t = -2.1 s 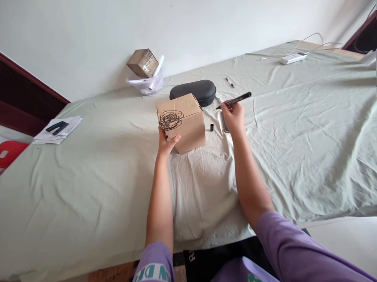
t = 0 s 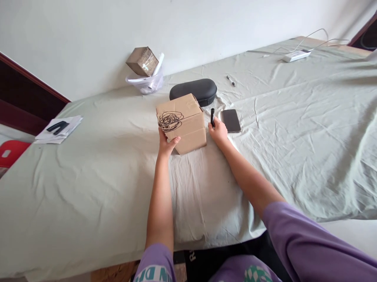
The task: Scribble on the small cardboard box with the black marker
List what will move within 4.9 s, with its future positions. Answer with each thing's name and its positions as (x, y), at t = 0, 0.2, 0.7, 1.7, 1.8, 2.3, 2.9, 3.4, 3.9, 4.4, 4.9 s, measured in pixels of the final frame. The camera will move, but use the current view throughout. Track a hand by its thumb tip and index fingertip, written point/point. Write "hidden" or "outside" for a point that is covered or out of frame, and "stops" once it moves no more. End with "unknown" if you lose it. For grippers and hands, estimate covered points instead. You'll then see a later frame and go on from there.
small cardboard box with scribbles: (182, 123) (182, 123) (182, 124) (183, 123) (183, 123) (183, 124) (183, 124) (184, 125) (192, 124) (204, 123) (196, 123)
black smartphone: (232, 121) (232, 121) (232, 121) (231, 119) (229, 119) (230, 111) (238, 94) (225, 91) (176, 132) (177, 145) (216, 104)
right hand: (210, 124)/(210, 126) (208, 124)/(209, 126) (210, 124)/(214, 120) (221, 127)/(237, 114) (221, 127)/(235, 116) (228, 109)/(233, 110) (250, 85)/(230, 88) (239, 77)/(212, 77) (178, 135)/(154, 134) (180, 175)/(149, 148) (233, 79)/(200, 91)

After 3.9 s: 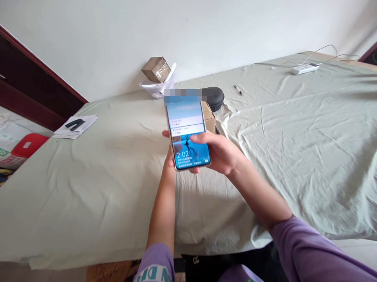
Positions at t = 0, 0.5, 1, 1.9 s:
small cardboard box with scribbles: (199, 128) (211, 128) (203, 128) (192, 128)
black smartphone: (187, 132) (186, 145) (225, 105) (233, 132)
right hand: (190, 134)/(167, 133) (190, 168)/(163, 144) (241, 88)/(210, 97) (238, 128)/(237, 125)

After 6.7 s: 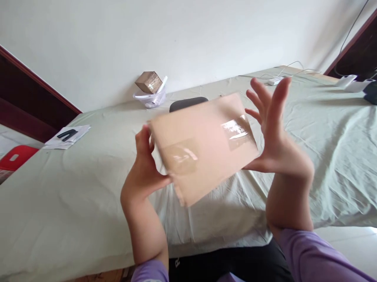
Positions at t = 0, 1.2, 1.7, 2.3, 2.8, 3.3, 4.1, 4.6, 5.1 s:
small cardboard box with scribbles: (203, 147) (191, 147) (199, 133) (202, 121) (196, 131) (208, 130) (201, 135) (173, 134) (188, 139)
black marker: hidden hidden hidden hidden hidden hidden hidden (203, 135) (213, 134)
right hand: (228, 166)/(272, 79) (208, 162)/(215, 106) (222, 160)/(250, 79) (221, 152)/(249, 78) (217, 168)/(237, 87) (226, 169)/(240, 87) (214, 165)/(221, 94) (217, 119)/(215, 109) (206, 142)/(207, 141)

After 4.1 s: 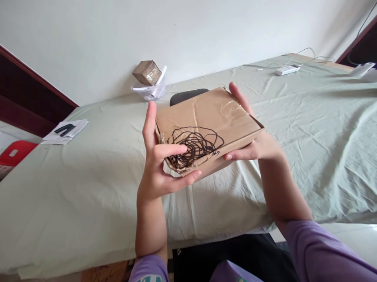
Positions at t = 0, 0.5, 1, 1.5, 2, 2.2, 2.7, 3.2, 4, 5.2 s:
small cardboard box with scribbles: (207, 132) (176, 130) (191, 135) (191, 135) (191, 135) (190, 136) (190, 136) (190, 135) (203, 133) (205, 133)
black marker: hidden (207, 130) (217, 129) (225, 128) hidden hidden hidden (218, 128) (235, 141) (243, 127)
left hand: (200, 172)/(187, 151) (184, 146)/(159, 115) (189, 149)/(168, 121) (188, 149)/(167, 121) (188, 149)/(168, 120) (188, 149)/(168, 121) (188, 149)/(169, 121) (189, 150)/(164, 120) (204, 161)/(188, 124) (204, 161)/(188, 123)
right hand: (222, 164)/(232, 83) (223, 113)/(220, 102) (209, 137)/(210, 135) (229, 116)/(224, 116) (209, 136)/(208, 141) (209, 139)/(208, 137) (210, 138)/(208, 137) (223, 129)/(215, 128) (210, 145)/(207, 147) (217, 134)/(227, 141)

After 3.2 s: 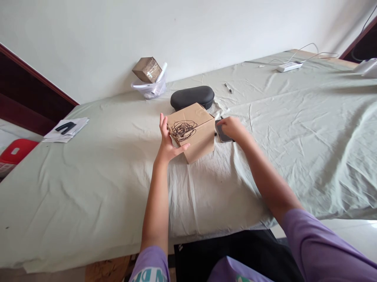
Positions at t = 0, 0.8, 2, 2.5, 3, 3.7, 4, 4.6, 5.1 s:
small cardboard box with scribbles: (191, 132) (205, 129) (207, 129) (205, 128) (204, 127) (188, 129) (182, 130) stops
black marker: (219, 125) (237, 138) (245, 124) (233, 134) (233, 134) (238, 115) (215, 136) (223, 142) (227, 137)
black marker cap: (216, 134) (216, 134) (216, 134) (216, 134) (216, 134) (216, 134) (211, 134) (190, 138) (195, 153)
left hand: (190, 147)/(165, 117) (205, 158)/(189, 121) stops
right hand: (224, 127)/(216, 126) (212, 141)/(209, 144) (220, 131)/(229, 137) (211, 140)/(218, 146) (211, 140)/(218, 145) (221, 112)/(218, 114) (217, 138)/(210, 132) (205, 144)/(197, 135) (206, 137)/(201, 138)

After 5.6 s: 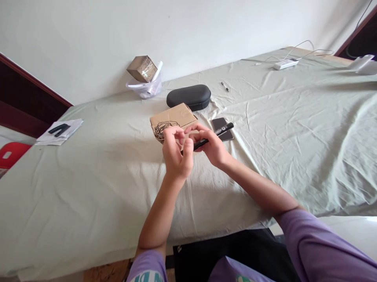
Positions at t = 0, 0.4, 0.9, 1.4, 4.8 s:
small cardboard box with scribbles: (174, 123) (174, 123) (174, 123) (181, 131) (180, 127)
black marker: (209, 138) (206, 130) (208, 137) stops
black marker cap: (185, 150) (206, 141) (210, 145) stops
black smartphone: (222, 129) (222, 129) (219, 125) (219, 115) (222, 128)
left hand: (189, 139)/(185, 135) (136, 136)/(141, 134) (151, 135)/(140, 127) (180, 149)/(166, 130) (183, 144)/(168, 130)
right hand: (196, 131)/(188, 136) (211, 124)/(204, 121) (214, 132)/(225, 119) (222, 108)/(214, 114) (218, 124)/(222, 124)

